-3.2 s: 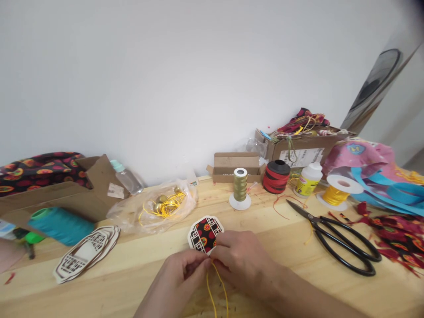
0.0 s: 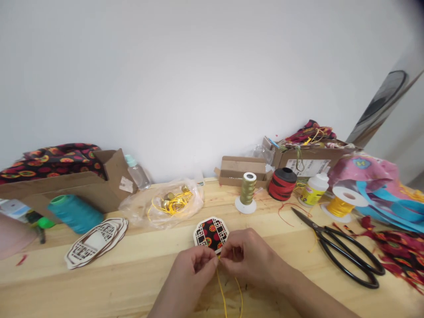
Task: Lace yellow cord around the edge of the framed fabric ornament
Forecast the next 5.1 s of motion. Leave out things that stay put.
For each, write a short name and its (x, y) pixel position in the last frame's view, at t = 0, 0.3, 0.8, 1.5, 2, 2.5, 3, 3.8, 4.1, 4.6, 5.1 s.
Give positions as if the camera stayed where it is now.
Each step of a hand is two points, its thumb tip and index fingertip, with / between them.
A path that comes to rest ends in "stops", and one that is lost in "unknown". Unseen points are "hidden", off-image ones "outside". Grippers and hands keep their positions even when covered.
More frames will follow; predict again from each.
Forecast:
yellow cord: (219, 281) (218, 279) (219, 276) (218, 276) (218, 277) (218, 280) (215, 284) (213, 288) (211, 289) (209, 294) (210, 290)
left hand: (219, 258)/(221, 266) (217, 255)/(219, 263) (217, 252)/(219, 260) (216, 249)/(217, 257) (215, 252)/(217, 261) (218, 255)/(220, 264) (211, 261)/(212, 270) (216, 262)/(217, 281) (219, 265)/(219, 282) (217, 275)/(216, 286) (216, 270)/(214, 278)

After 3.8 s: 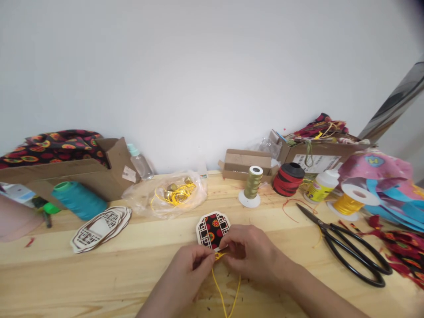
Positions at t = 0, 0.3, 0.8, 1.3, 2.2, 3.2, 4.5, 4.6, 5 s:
yellow cord: (215, 278) (213, 279) (211, 284) (212, 280) (210, 281) (220, 255) (222, 252) (221, 250) (221, 248)
left hand: (219, 254)/(219, 271) (222, 257)/(221, 272) (219, 266)/(218, 276) (219, 261)/(216, 268) (220, 258)/(217, 272) (226, 254)/(220, 272) (225, 250)/(225, 269) (226, 249)/(227, 263) (225, 247)/(227, 255)
right hand: (230, 256)/(221, 252) (229, 256)/(222, 256) (227, 255)/(222, 257) (225, 257)/(222, 259) (226, 257)/(226, 261) (225, 249)/(222, 252) (230, 256)/(228, 264) (229, 250)/(226, 258) (232, 246)/(225, 256)

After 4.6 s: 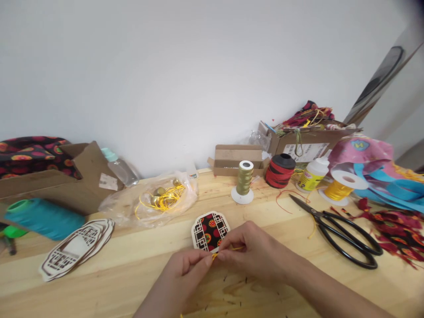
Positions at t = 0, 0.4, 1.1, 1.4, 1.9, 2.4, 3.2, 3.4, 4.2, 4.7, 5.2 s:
yellow cord: (215, 255) (215, 253) (218, 258) (217, 257) (217, 260) (217, 253) (219, 245) (219, 245) (219, 253) stops
left hand: (219, 254)/(222, 268) (218, 253)/(222, 259) (222, 263)/(231, 277) (221, 264)/(225, 280) (226, 264)/(228, 276) (221, 252)/(226, 251) (221, 245)/(228, 260) (218, 242)/(222, 257) (226, 255)/(221, 277) (225, 252)/(239, 267) (226, 254)/(227, 275)
right hand: (223, 255)/(220, 264) (226, 250)/(219, 262) (221, 245)/(216, 256) (220, 244)/(215, 255) (221, 250)/(218, 258) (218, 242)/(235, 263) (216, 236)/(217, 245) (217, 234)/(218, 247) (216, 240)/(221, 255) (216, 237)/(222, 253) (215, 237)/(218, 250)

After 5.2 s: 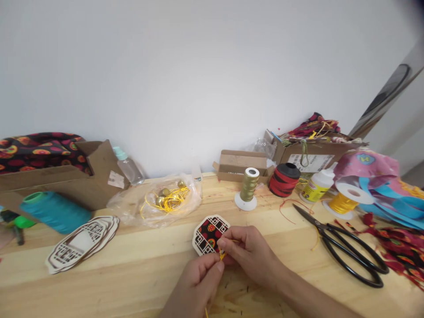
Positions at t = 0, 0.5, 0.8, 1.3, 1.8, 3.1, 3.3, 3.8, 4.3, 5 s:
wood-framed fabric ornament: (211, 236) (211, 231) (209, 227) (208, 227) (210, 229) (210, 230) (209, 229) (211, 225) stops
yellow cord: (221, 255) (219, 252) (216, 252) (216, 247) (219, 252) (220, 251) (221, 249) (220, 245) stops
left hand: (230, 259)/(230, 280) (227, 255)/(231, 257) (222, 250)/(226, 252) (219, 248)/(224, 247) (221, 254)/(230, 252) (221, 247)/(229, 265) (222, 245)/(230, 266) (222, 245)/(221, 251) (221, 243)/(220, 248) (223, 243)/(228, 242)
right hand: (219, 241)/(222, 254) (221, 243)/(220, 259) (221, 262)/(220, 271) (220, 256)/(223, 274) (218, 240)/(222, 254) (219, 240)/(225, 251) (218, 238)/(221, 246) (219, 236)/(223, 243) (220, 232)/(225, 240) (221, 232)/(226, 240)

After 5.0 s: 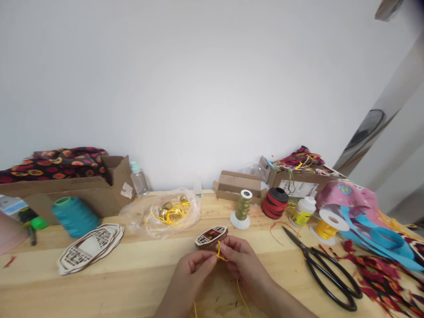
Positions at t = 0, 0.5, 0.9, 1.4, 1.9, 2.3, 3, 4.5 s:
yellow cord: (219, 256) (220, 257) (220, 256) (222, 250) (218, 255) (215, 257) (216, 258) (189, 294)
left hand: (219, 256)/(223, 256) (219, 257)/(221, 256) (219, 256)/(220, 260) (224, 258)/(223, 256) (219, 251)/(218, 262) (217, 263)/(216, 257) (208, 270)/(214, 263) (200, 268)/(204, 277)
right hand: (219, 244)/(222, 253) (219, 245)/(222, 255) (220, 242)/(221, 254) (223, 238)/(221, 249) (220, 241)/(224, 253) (217, 239)/(227, 255) (221, 245)/(218, 245) (204, 264)/(201, 266)

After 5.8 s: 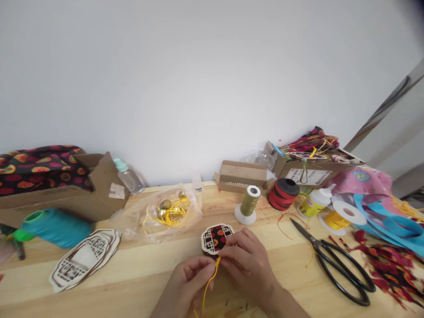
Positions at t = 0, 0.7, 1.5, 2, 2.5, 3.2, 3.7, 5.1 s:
wood-framed fabric ornament: (217, 240) (216, 243) (214, 249) (212, 252) (216, 249) (218, 255) stops
yellow cord: (215, 271) (217, 271) (220, 280) (217, 285) (222, 285) (235, 283) (237, 293) (213, 298)
left hand: (218, 264)/(216, 274) (213, 260)/(216, 267) (210, 260)/(211, 264) (215, 269)/(216, 265) (217, 266)/(219, 265) (211, 267)/(209, 269) (217, 271)/(221, 271) unknown
right hand: (224, 253)/(218, 255) (223, 260)/(217, 256) (224, 274)/(222, 274) (221, 266)/(213, 268) (225, 266)/(219, 269) (232, 260)/(225, 265) (226, 267)/(221, 272) (226, 266)/(224, 271)

